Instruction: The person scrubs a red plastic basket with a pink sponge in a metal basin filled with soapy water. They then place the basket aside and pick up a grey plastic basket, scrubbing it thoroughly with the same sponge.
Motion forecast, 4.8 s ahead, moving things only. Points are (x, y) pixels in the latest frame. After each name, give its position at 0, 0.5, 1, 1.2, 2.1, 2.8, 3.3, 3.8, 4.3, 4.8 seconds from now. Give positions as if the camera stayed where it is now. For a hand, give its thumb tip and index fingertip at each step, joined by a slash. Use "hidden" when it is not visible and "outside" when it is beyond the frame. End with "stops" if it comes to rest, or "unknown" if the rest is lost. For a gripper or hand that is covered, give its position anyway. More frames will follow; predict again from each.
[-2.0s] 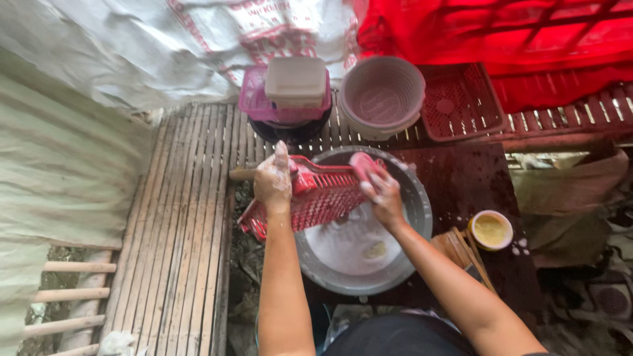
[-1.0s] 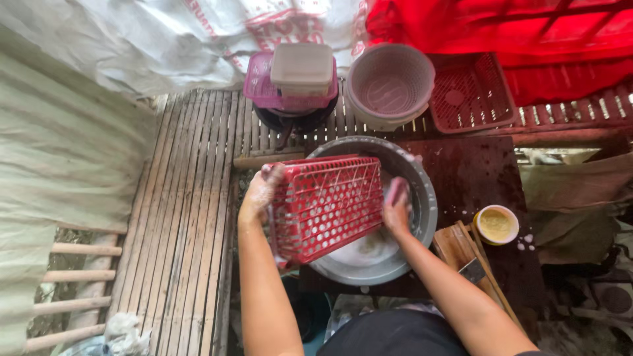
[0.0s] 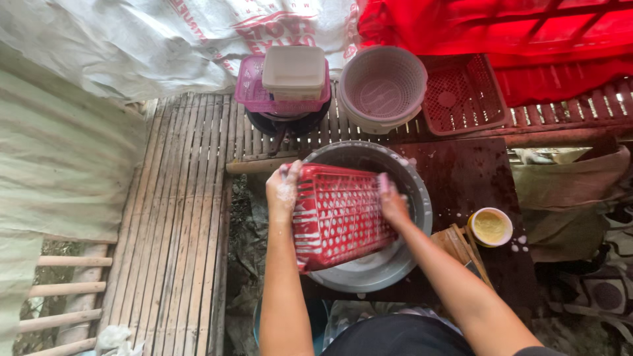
red plastic basket: (339, 216) (331, 203) (321, 201) (323, 201) (332, 206) (335, 198) (335, 198) (334, 206) stops
pink scrub brush: (384, 186) (399, 204) (379, 210) (378, 206) (337, 192) (312, 200) (312, 205) (312, 179) (368, 200) (359, 204)
left hand: (299, 159)/(299, 166) (313, 223)/(330, 200) (284, 191)/(249, 172) (296, 206)/(269, 178) (309, 202)/(293, 179) (309, 196)/(295, 174) (301, 195)/(292, 178) (296, 202)/(290, 184) (283, 200)/(276, 185) (285, 193)/(268, 182)
right hand: (383, 187)/(387, 180) (401, 195)/(397, 193) (375, 224)/(388, 200) (376, 214)/(386, 191) (331, 199)/(330, 198) (308, 223)/(306, 207) (307, 220)/(297, 210) (316, 197)/(313, 176) (360, 213)/(365, 194) (351, 219)/(361, 196)

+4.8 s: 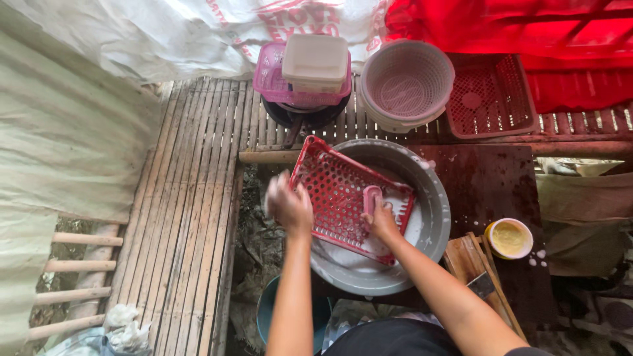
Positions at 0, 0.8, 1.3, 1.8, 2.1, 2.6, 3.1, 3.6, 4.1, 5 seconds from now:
red plastic basket: (350, 201) (349, 179) (358, 177) (368, 188) (370, 199) (378, 187) (385, 183) (403, 186) (402, 187) (383, 166)
pink scrub brush: (372, 201) (400, 205) (410, 185) (343, 169) (349, 167) (388, 160) (326, 204) (313, 171) (314, 173) (320, 189)
left hand: (300, 185)/(284, 173) (322, 208)/(312, 195) (317, 208)/(311, 195) (321, 215)/(321, 197) (319, 221)/(323, 204) (318, 224)/(296, 218) (305, 197)/(306, 191) (313, 197)/(309, 191) (316, 196)/(314, 189) (301, 178)/(305, 170)
right hand: (363, 216)/(375, 193) (395, 218)/(407, 187) (395, 199)/(422, 178) (348, 189)/(346, 170) (352, 185)/(353, 168) (379, 178)/(390, 155) (335, 223)/(329, 204) (320, 196)/(312, 178) (320, 194)/(312, 181) (323, 205)/(321, 187)

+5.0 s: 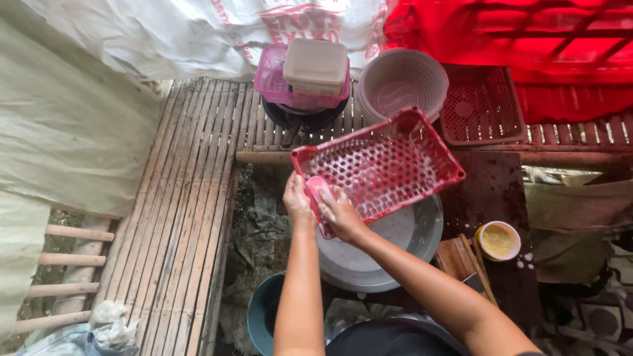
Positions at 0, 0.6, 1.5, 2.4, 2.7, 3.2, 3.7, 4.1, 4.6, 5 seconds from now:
red plastic basket: (380, 170) (379, 181) (334, 196) (343, 190) (348, 193) (342, 192) (342, 192) (347, 187) (344, 188) (343, 200)
pink scrub brush: (318, 191) (339, 182) (351, 215) (372, 226) (355, 237) (344, 231) (333, 230) hidden hidden hidden
left hand: (300, 180)/(304, 172) (310, 192)/(298, 179) (315, 188)/(299, 155) (339, 187)/(329, 152) (336, 184)/(326, 147) (326, 189)/(315, 157) (324, 187)/(312, 156) (336, 185)/(327, 151) (333, 188)/(320, 161) (323, 186)/(309, 168)
right hand: (321, 207)/(319, 189) (339, 200)/(340, 182) (351, 229)/(357, 205) (371, 236)/(367, 224) (354, 246)/(355, 236) (347, 245)/(349, 232) (341, 251)/(340, 238) (337, 227)/(339, 208) (322, 211)/(327, 188) (316, 214)/(317, 195)

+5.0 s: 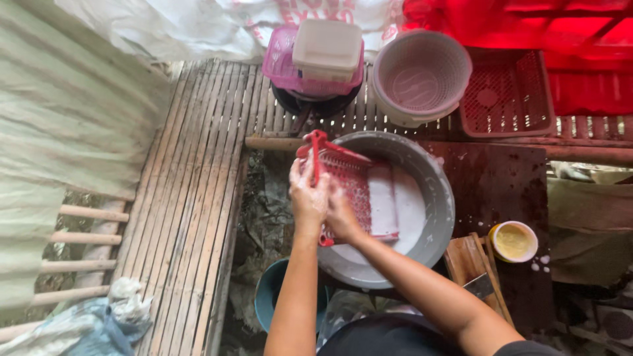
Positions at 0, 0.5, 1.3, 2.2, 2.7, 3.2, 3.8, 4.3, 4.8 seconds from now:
red plastic basket: (346, 190) (352, 191) (345, 192) (361, 182) (361, 181) (364, 184) (366, 190) (384, 183) (389, 172)
pink scrub brush: hidden (340, 172) (362, 184) (376, 214) (378, 217) (379, 214) hidden hidden hidden
left hand: (326, 175)/(312, 155) (336, 182)/(322, 158) (331, 179)/(319, 153) (361, 170)/(351, 138) (366, 177)/(364, 144) (362, 182)/(361, 146) (393, 211)/(426, 192) (406, 220)/(436, 203) (409, 227)/(442, 211)
right hand: (319, 202)/(321, 182) (340, 193)/(340, 179) (362, 188)/(366, 178) (378, 227)/(374, 219) (380, 231)/(378, 222) (377, 223)/(374, 210) (381, 217)/(391, 191) (376, 206)/(390, 182) (381, 207)/(389, 193)

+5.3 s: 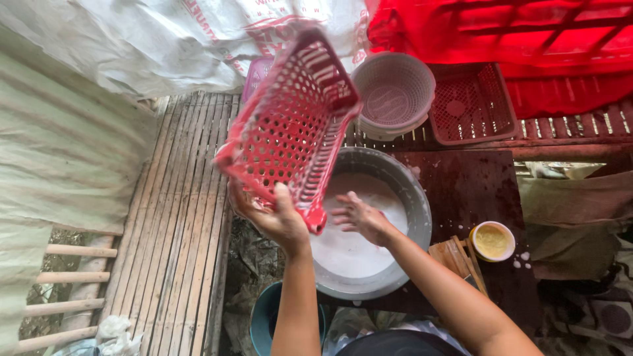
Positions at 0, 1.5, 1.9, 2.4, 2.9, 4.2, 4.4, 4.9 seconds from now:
red plastic basket: (294, 129) (264, 69) (258, 64) (240, 61) (268, 71) (275, 68) stops
white plastic tub: (302, 73) (302, 73) (312, 60) (297, 22) (303, 20) (305, 56) stops
left hand: (279, 189)/(236, 180) (297, 132)/(301, 134) (269, 127)/(255, 129) (268, 118)/(244, 130) (260, 105)/(247, 104) (316, 120)/(311, 115) (318, 121)/(315, 117) (337, 127)/(334, 125)
right hand: (350, 197)/(337, 198) (330, 113)/(326, 98) (330, 99)/(332, 98) (333, 70)/(339, 66) (334, 75)/(339, 70) (330, 108)/(327, 88) (337, 118)/(333, 105) (438, 130)/(446, 126)

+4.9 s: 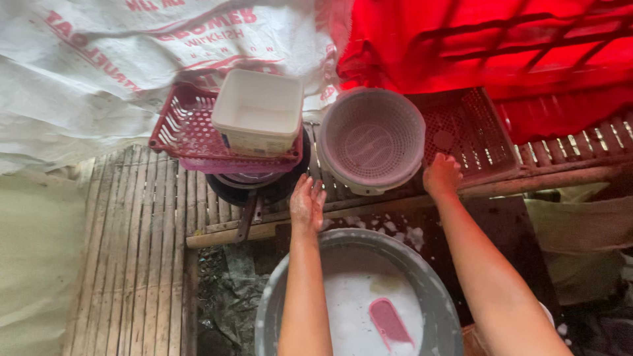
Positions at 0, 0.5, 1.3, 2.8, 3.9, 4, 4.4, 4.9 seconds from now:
grey plastic basket: (467, 138) (479, 130) (482, 133) outside outside outside outside outside
yellow sponge: (386, 284) hidden hidden (379, 277) (400, 250) (403, 258) (496, 276) (512, 295)
left hand: (309, 182)/(304, 175) (362, 194)/(358, 178) (359, 205)/(356, 192) outside (310, 333)/(293, 311) (310, 329)/(294, 306) stops
right hand: (430, 167)/(438, 160) (439, 166)/(441, 170) (457, 142)/(457, 140) (365, 279)/(379, 258) (385, 235)/(383, 225) (385, 242)/(383, 234) (489, 254)/(497, 241) (513, 280)/(514, 270)

